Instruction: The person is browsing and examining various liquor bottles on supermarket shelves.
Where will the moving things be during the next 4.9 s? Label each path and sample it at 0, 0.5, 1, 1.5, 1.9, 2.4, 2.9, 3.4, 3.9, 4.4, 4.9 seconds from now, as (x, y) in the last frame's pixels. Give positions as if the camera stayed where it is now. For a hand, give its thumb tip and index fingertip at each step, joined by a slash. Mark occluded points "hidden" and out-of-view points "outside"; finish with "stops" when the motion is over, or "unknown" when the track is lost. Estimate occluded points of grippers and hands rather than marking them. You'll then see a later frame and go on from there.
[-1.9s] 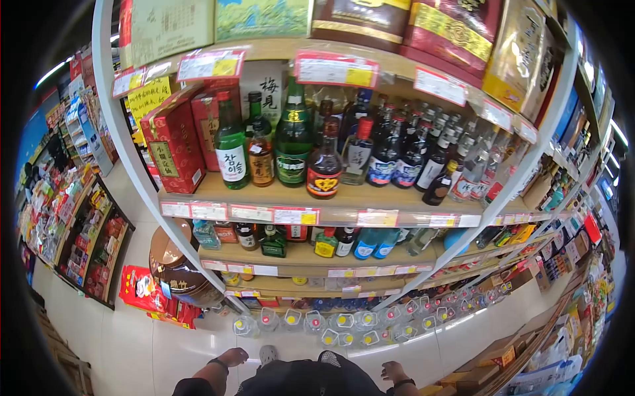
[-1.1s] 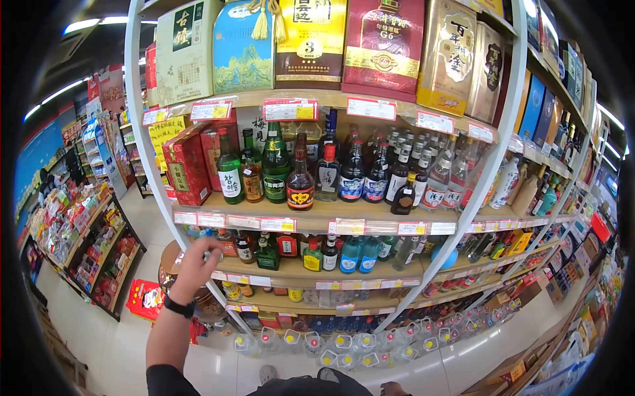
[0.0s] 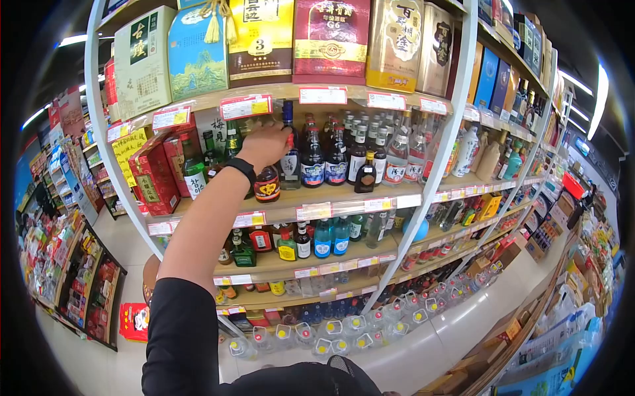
small flat clear liquor bottle with red cap: (290, 163) (288, 165) (291, 172) (299, 172) (300, 192) (313, 342) (289, 352) (256, 357) (240, 366) (250, 368) (229, 356)
left hand: (287, 147)/(287, 131) (291, 149)/(287, 139) (299, 163)/(294, 150) (304, 167)/(300, 151) (297, 198)/(297, 177) (315, 342)/(312, 328) (278, 356)/(275, 335) (248, 362)/(243, 349) (224, 379)/(229, 364) (231, 381)/(232, 367) (192, 350)/(220, 347)
right hand: (381, 390)/(379, 392) (381, 386)/(379, 387) (374, 389)/(372, 391) (378, 384)/(376, 386) (379, 372)/(378, 373) (337, 349)/(327, 334) (293, 362)/(290, 360) (254, 373)/(255, 353) (236, 391)/(231, 382) (240, 392)/(243, 392) (261, 385)/(260, 384)

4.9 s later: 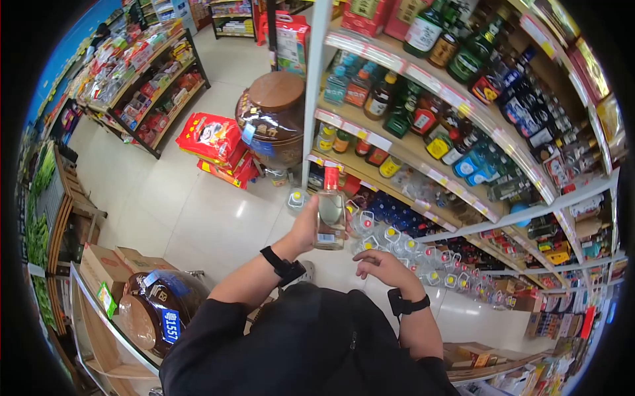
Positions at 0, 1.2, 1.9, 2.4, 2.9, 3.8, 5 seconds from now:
small flat clear liquor bottle with red cap: (330, 213) (487, 298) (488, 277) (489, 266) (506, 279) (499, 278) (490, 278)
left hand: (312, 190)/(345, 201) (484, 306)/(481, 291) (481, 283)/(476, 277) (484, 276)/(476, 266) (503, 287)/(497, 281) (499, 288)/(493, 284) (490, 286)/(486, 283)
right hand: (360, 265)/(355, 262) (501, 290)/(500, 288) (502, 269)/(500, 271) (501, 263)/(497, 263) (516, 273)/(512, 273) (540, 241)/(547, 240) (540, 236)/(545, 237)

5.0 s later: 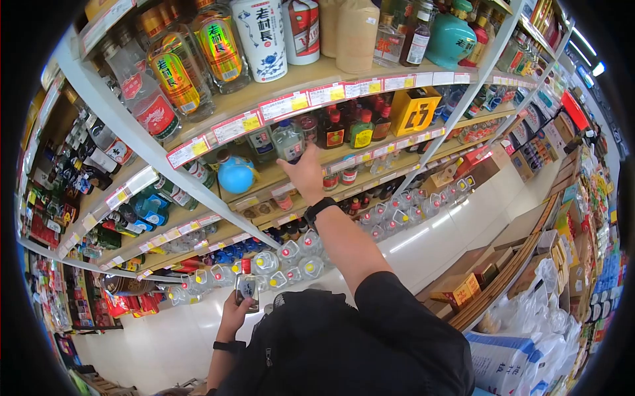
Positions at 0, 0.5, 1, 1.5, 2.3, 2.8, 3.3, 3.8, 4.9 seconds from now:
small flat clear liquor bottle with red cap: (246, 287) (248, 286) (249, 288) (246, 284) (270, 281) (253, 295) (253, 290) (250, 294) (292, 273)
small dark liquor bottle with red cap and orange label: (334, 132) (334, 132) (334, 132) (334, 132) (334, 132) (328, 134) (331, 145) (312, 144) (306, 143)
left hand: (250, 299)/(249, 294) (251, 298)/(250, 294) (252, 299)/(251, 296) (251, 297)/(249, 294) (273, 296)/(263, 286) (258, 308)/(253, 301) (257, 302)/(254, 297) (253, 305)/(251, 301) (292, 289)/(285, 275)
right hand: (280, 163)/(308, 145) (275, 165)/(301, 147) (276, 166)/(300, 146) (280, 191)/(287, 175) (328, 147)/(335, 135) (327, 122)/(336, 112) (337, 142)/(347, 137) (302, 131)/(311, 121) (294, 261)/(299, 256)

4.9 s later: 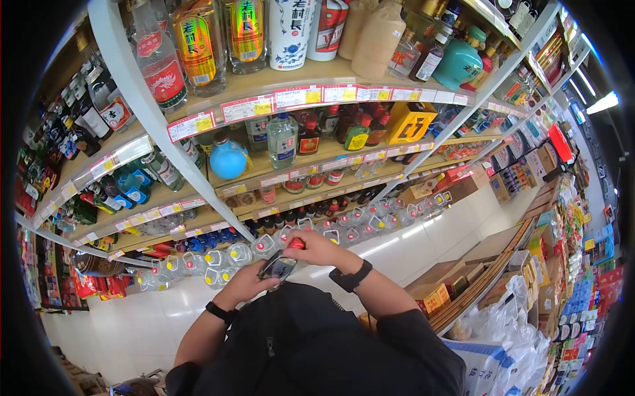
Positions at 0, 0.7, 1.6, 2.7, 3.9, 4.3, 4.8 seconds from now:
small flat clear liquor bottle with red cap: (279, 265) (339, 138) (329, 133) (327, 131) hidden hidden hidden
clear liquor bottle with blue and white label: (283, 140) (283, 140) (283, 140) (268, 142) (260, 141) stops
small dark liquor bottle with red cap and orange label: (309, 137) (309, 137) (309, 137) (309, 137) (305, 140) (305, 141) (293, 144)
left hand: (278, 282)/(270, 267) (241, 299)/(241, 286) (240, 302)/(241, 294) (243, 301)/(244, 294) (243, 305)/(245, 300) (247, 312)/(249, 307) (243, 311)/(245, 306)
right hand: (285, 253)/(288, 249) (339, 130)/(351, 124) (330, 121)/(340, 112) (259, 146)/(284, 118) (308, 131)/(313, 112) (305, 132)/(315, 119) (292, 136)/(302, 126)

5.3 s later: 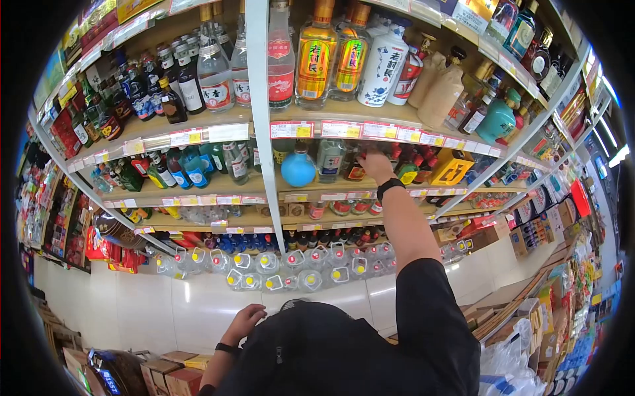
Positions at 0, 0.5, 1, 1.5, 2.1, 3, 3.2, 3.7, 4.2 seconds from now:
left hand: (262, 313)/(264, 309) (254, 318)/(255, 314) (251, 325)/(253, 322) (246, 330)/(248, 326) (245, 331)/(247, 328) (239, 331)/(242, 328) (239, 328)/(243, 324) (239, 330)/(243, 327) (237, 352)/(238, 353)
right hand: (357, 158)/(365, 147) (367, 158)/(376, 151) (368, 158)/(376, 151) (367, 157)/(376, 149) (369, 158)/(379, 145) (371, 153)/(379, 139) (376, 156)/(384, 145) (355, 216)/(359, 204) (340, 310)/(344, 309)

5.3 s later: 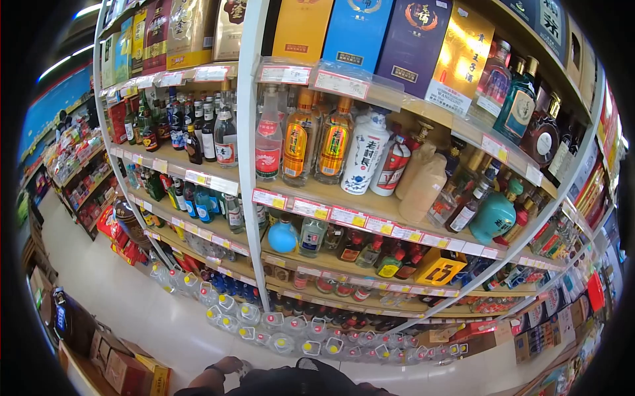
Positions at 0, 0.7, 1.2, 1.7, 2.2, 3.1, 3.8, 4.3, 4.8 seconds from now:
left hand: (241, 366)/(243, 366) (220, 371)/(221, 373) (196, 357)/(198, 359) (178, 346)/(182, 346) (193, 340)/(195, 343) (184, 344)/(183, 345) (176, 354)/(180, 357) (180, 347)/(182, 351) (186, 348)/(188, 351)
right hand: (347, 391)/(347, 389) (308, 371)/(305, 367) (273, 369)/(274, 367) (266, 378)/(268, 376) (260, 373)/(261, 372) (259, 387)/(264, 376) (255, 372)/(261, 366) (254, 368)/(259, 363) (269, 379)/(279, 375)

